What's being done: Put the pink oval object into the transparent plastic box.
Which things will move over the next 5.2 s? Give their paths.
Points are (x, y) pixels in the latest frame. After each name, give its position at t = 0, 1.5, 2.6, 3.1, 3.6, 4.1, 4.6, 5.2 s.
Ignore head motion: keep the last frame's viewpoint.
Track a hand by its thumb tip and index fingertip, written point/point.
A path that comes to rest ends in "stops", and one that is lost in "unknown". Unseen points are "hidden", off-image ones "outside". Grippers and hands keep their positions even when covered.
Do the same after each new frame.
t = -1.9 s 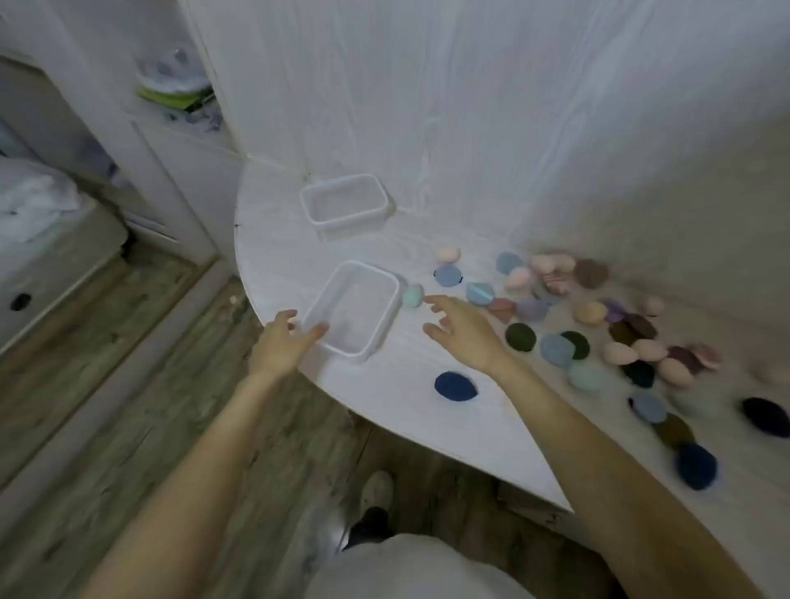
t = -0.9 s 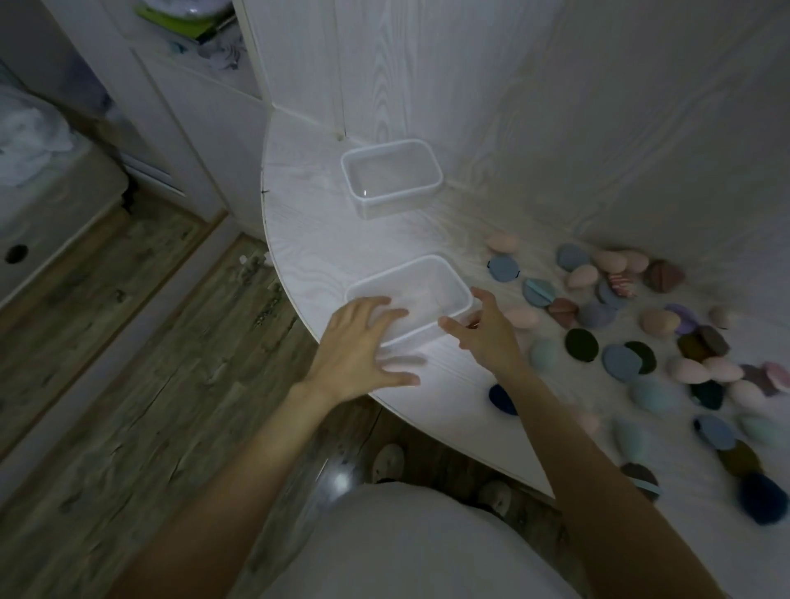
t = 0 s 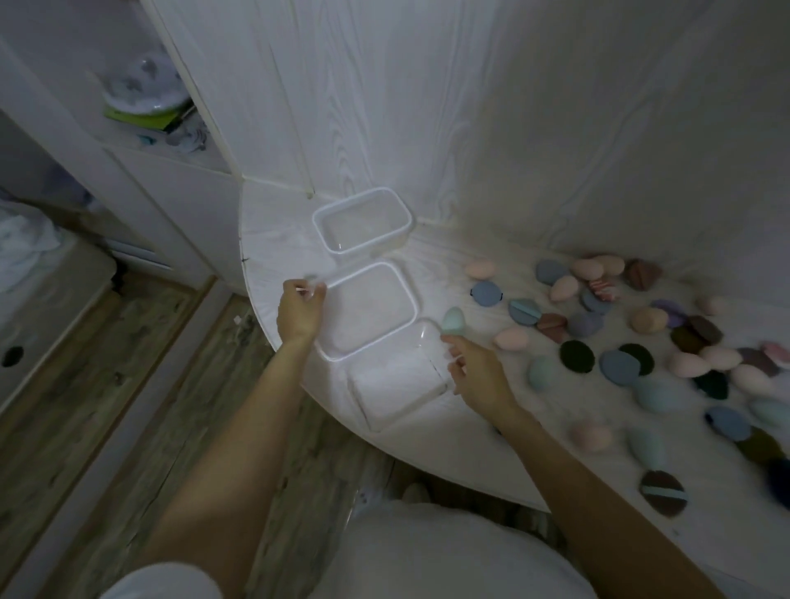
transparent plastic box with hinged lid: (385, 352) (425, 352) (435, 337) stops
pink egg-shaped sponge: (512, 340) (454, 365) (420, 403) (423, 398) (424, 392) hidden hidden hidden
pink egg-shaped sponge: (480, 268) (480, 268) (480, 268) (481, 269) (462, 346) (447, 384) stops
pink egg-shaped sponge: (591, 435) (591, 435) (591, 435) (591, 435) hidden hidden hidden (507, 354)
left hand: (322, 283)/(306, 285) (431, 412)/(390, 362) (430, 413)/(415, 404) (435, 399)/(418, 394) (435, 399)/(423, 386) (443, 402)/(436, 379) (451, 397)/(443, 385) (446, 382)/(448, 365)
right hand: (455, 359)/(442, 335) (454, 372)/(454, 354) (449, 372)/(441, 361) (487, 269)/(483, 248) (471, 351)/(466, 336) (455, 373)/(443, 363) (598, 425)/(582, 394) (491, 365)/(504, 339)

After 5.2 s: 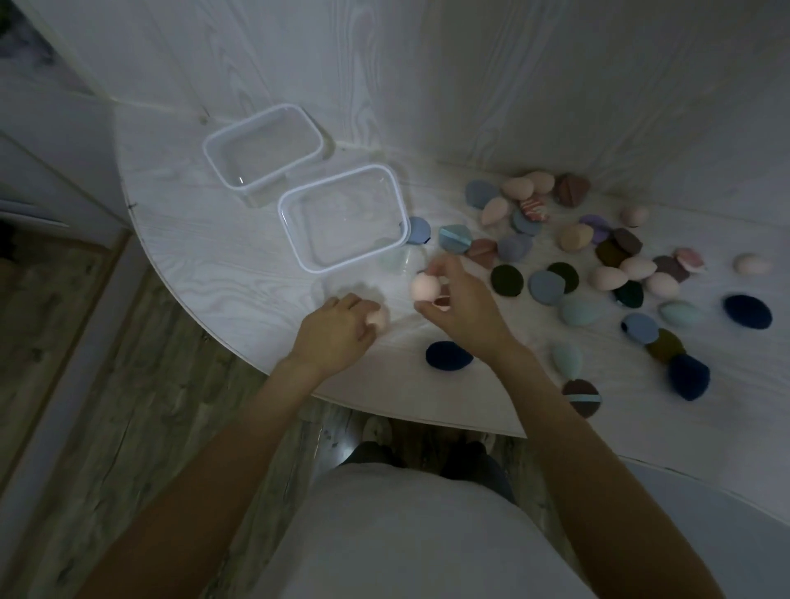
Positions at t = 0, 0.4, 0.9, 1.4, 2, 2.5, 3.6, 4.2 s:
pink egg-shaped sponge: (426, 288) (397, 301) (390, 320) (410, 311) (405, 311) stops
pink egg-shaped sponge: (494, 211) (494, 211) (494, 211) (494, 211) (484, 211) (449, 236) (425, 301) (423, 303)
left hand: (373, 322)/(376, 304) (389, 342)/(376, 326) (390, 339)/(380, 311) (405, 329)/(407, 305) (410, 326)/(404, 305) (410, 324)/(406, 304) (407, 320)/(400, 298) (414, 324)/(399, 296)
right hand: (414, 301)/(425, 272) (396, 300)/(403, 286) (397, 313)/(396, 295) (501, 224)/(491, 212) (490, 228)/(489, 207) (449, 245)/(451, 219) (416, 286)/(433, 294) (422, 276)/(413, 274)

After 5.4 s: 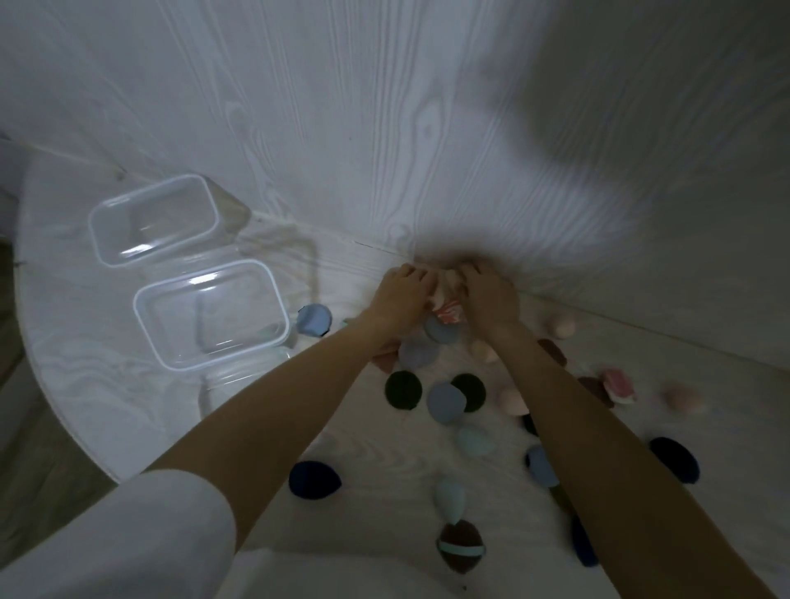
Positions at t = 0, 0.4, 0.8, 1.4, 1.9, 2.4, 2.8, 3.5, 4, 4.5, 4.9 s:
pink egg-shaped sponge: (433, 289) (397, 311) (208, 404) (205, 421) (203, 423) (200, 425) (198, 426) (198, 425) (197, 424) stops
pink egg-shaped sponge: (453, 280) (439, 302) (298, 407) (253, 398) (226, 391) (225, 401) (222, 412) (222, 409) (227, 405) stops
left hand: (425, 303)/(423, 288) (390, 326)/(382, 310) (208, 417)/(212, 396) (191, 433)/(195, 421) (190, 419)/(188, 422) (197, 434)/(199, 414) (191, 434)/(193, 416) (190, 438)/(194, 416) (184, 433)/(192, 414) (185, 428)/(190, 418) (184, 428)/(194, 410)
right hand: (463, 278)/(461, 269) (441, 290)/(446, 288) (304, 414)/(300, 390) (261, 405)/(256, 382) (222, 394)/(241, 376) (225, 403)/(237, 382) (225, 411)/(233, 393) (214, 404)/(232, 390) (216, 415)/(232, 388) (227, 417)/(227, 403) (221, 417)/(230, 391)

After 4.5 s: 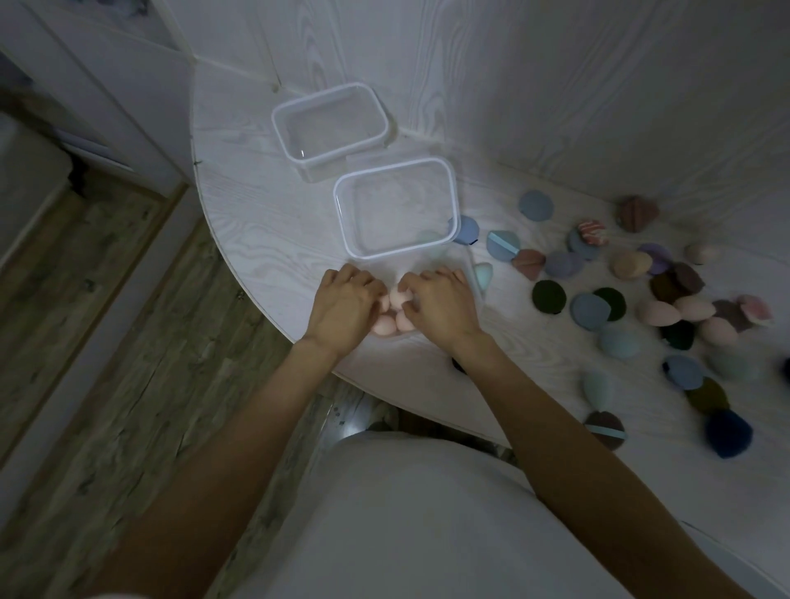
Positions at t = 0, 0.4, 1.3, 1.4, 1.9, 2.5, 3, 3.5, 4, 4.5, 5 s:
peach egg-shaped sponge: (631, 263) (631, 263) (631, 263) (631, 263) (640, 261) (554, 260) (425, 277) (432, 279) (428, 288) (430, 303) (434, 303)
pink egg-shaped sponge: (658, 312) (658, 312) (658, 312) (658, 312) (658, 312) (639, 313) (525, 292) (505, 277) (467, 270) (445, 295) (449, 296)
left hand: (372, 305)/(373, 298) (380, 301)/(382, 289) (466, 284)/(466, 267) (533, 291)/(535, 272) (660, 259)/(654, 225) (574, 275)/(570, 241) (433, 287)/(430, 267) (439, 284)/(433, 263) (456, 324)/(423, 278) (451, 341)/(432, 288) (453, 342)/(432, 283)
right hand: (408, 299)/(404, 288) (404, 297)/(407, 277) (497, 303)/(492, 292) (560, 327)/(556, 317) (688, 331)/(702, 301) (647, 323)/(657, 311) (531, 300)/(543, 282) (507, 286)/(519, 265) (470, 279)/(471, 257) (455, 287)/(453, 285) (457, 301)/(466, 308)

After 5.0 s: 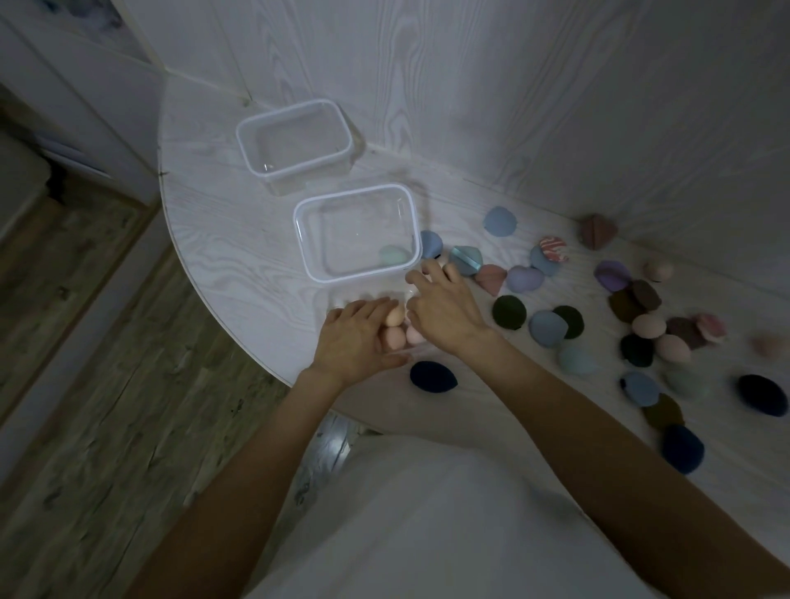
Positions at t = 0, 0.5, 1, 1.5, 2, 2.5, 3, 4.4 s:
transparent plastic box with hinged lid: (368, 290) (393, 299) (395, 301) (395, 301) (395, 301) (395, 301) (394, 298) (404, 304)
peach egg-shaped sponge: (394, 316) (411, 325) (414, 328) stops
pink egg-shaped sponge: (411, 309) (430, 317) stops
pink egg-shaped sponge: (648, 325) (648, 325) (648, 325) (658, 326) (642, 315) (412, 297) (373, 294) (388, 309)
pink egg-shaped sponge: (673, 348) (673, 348) (673, 348) (673, 348) (695, 342) (539, 330) (422, 291) (432, 313)
left hand: (409, 356)/(392, 297) (426, 374)/(413, 301) (418, 330)/(416, 309) (653, 343)/(664, 327) (662, 326)/(658, 304) (434, 307)/(417, 283) (380, 301)/(363, 284) (395, 317)/(380, 294)
right hand: (415, 315)/(424, 321) (440, 318)/(437, 313) (452, 321)/(447, 311) (710, 382)/(710, 363) (693, 353)/(711, 346) (535, 340)/(548, 310) (436, 318)/(426, 307) (438, 325)/(437, 318)

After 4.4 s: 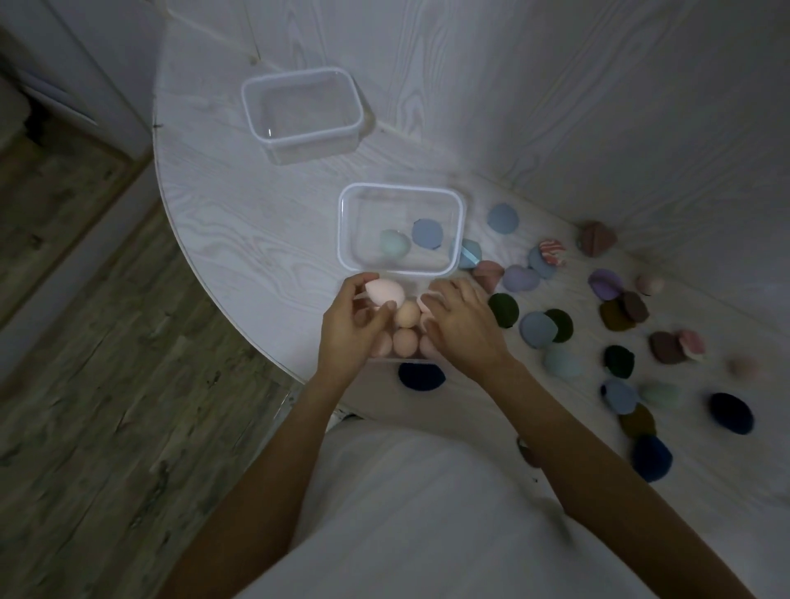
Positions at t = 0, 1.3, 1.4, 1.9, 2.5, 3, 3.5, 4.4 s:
transparent plastic box with hinged lid: (400, 291) (399, 296) (398, 299) (394, 300) (394, 303) (394, 307) (395, 309) (399, 301)
peach egg-shaped sponge: (407, 314) (407, 314) (407, 314) (407, 314) (407, 314) (406, 336) (408, 340) hidden
pink egg-shaped sponge: (384, 294) (412, 304) (410, 307) (407, 306) (401, 308) stops
left hand: (390, 303)/(378, 278) (403, 316)/(400, 313) (402, 316)/(396, 314) (389, 317)/(399, 297) (388, 321)/(378, 313) (375, 338)/(380, 324) (419, 372)/(398, 334) (679, 303)/(682, 274)
right hand: (432, 316)/(431, 309) (436, 322)/(433, 312) (438, 323)/(432, 312) (441, 328)/(434, 315) (440, 331)/(434, 318) (415, 355)/(410, 335) (415, 354)/(410, 330) (740, 391)/(760, 359)

